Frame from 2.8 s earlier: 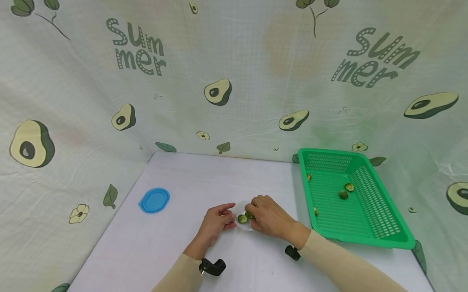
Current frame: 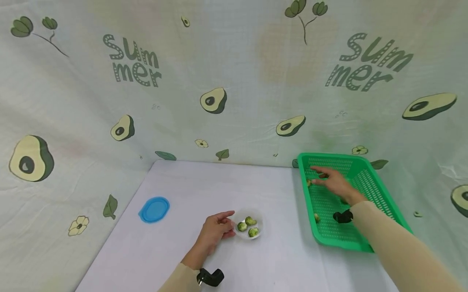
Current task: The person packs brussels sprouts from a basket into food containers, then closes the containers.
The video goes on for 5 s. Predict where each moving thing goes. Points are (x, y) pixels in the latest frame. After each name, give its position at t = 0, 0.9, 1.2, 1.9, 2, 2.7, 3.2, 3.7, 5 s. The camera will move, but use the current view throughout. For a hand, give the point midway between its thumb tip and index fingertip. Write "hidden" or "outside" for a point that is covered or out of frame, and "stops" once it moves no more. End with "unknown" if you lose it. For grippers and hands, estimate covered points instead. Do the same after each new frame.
pale green brussels sprout: (309, 182) (310, 184) (312, 186) (320, 181) (319, 179) (312, 178) (299, 183) (275, 197) (258, 220)
right hand: (314, 176) (314, 186) (314, 187) (320, 183) (320, 182) (315, 180) (301, 186) (276, 202) (255, 224)

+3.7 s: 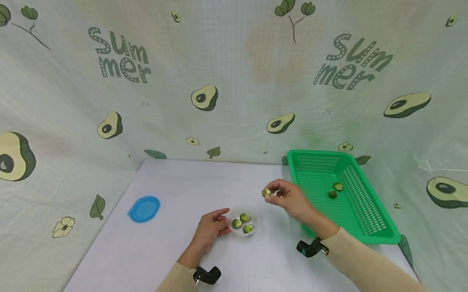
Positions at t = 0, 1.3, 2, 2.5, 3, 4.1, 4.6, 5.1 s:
pale green brussels sprout: (266, 192) (249, 216) (249, 220) stops
right hand: (267, 197) (247, 220) (245, 223) (246, 221) (249, 215) (308, 183) (310, 205) (309, 214)

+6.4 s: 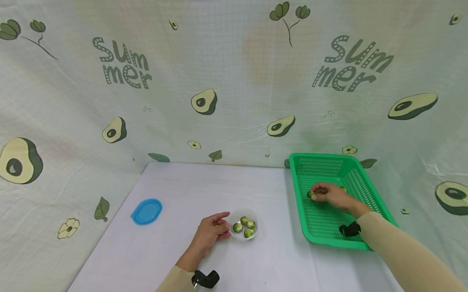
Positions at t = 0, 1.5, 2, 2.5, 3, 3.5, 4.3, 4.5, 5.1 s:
green brussels sprout: (312, 195) (298, 188) (282, 192) (264, 198) (250, 211) (245, 218) (240, 218) stops
right hand: (314, 197) (303, 190) (285, 195) (266, 204) (251, 215) (244, 222) (239, 224) stops

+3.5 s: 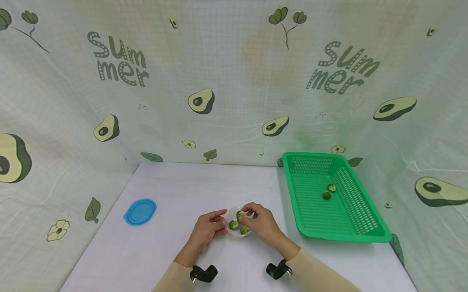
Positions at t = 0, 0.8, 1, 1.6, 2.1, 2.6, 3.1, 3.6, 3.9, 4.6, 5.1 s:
green brussels sprout: (326, 195) (326, 195) (326, 195) (326, 195) (326, 195) (326, 195) (326, 195) (326, 195) (326, 195) (316, 197) (308, 206)
right hand: (241, 219) (236, 221) (236, 221) (236, 220) (239, 218) (254, 210) (304, 171) (323, 177) (325, 186) (319, 190) (313, 206)

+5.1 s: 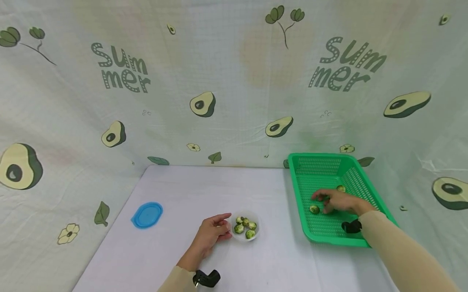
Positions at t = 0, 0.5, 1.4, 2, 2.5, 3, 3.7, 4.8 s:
green brussels sprout: (314, 209) (315, 210) (313, 207) (312, 198) (312, 192) (311, 188) (297, 187) (259, 210)
right hand: (321, 209) (314, 213) (317, 212) (316, 202) (316, 196) (316, 192) (302, 191) (262, 214)

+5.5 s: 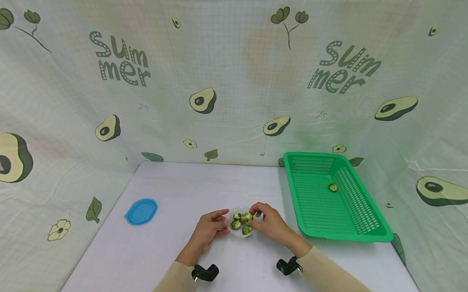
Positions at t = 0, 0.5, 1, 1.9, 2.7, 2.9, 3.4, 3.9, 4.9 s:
green brussels sprout: (248, 217) (244, 220) (242, 227) stops
green brussels sprout: (333, 187) (333, 187) (333, 187) (333, 187) (333, 187) (333, 187) (330, 187) (321, 190) (317, 190)
right hand: (250, 222) (248, 223) (248, 222) (301, 178) (329, 169) (329, 171) (329, 180) (324, 189) (318, 192)

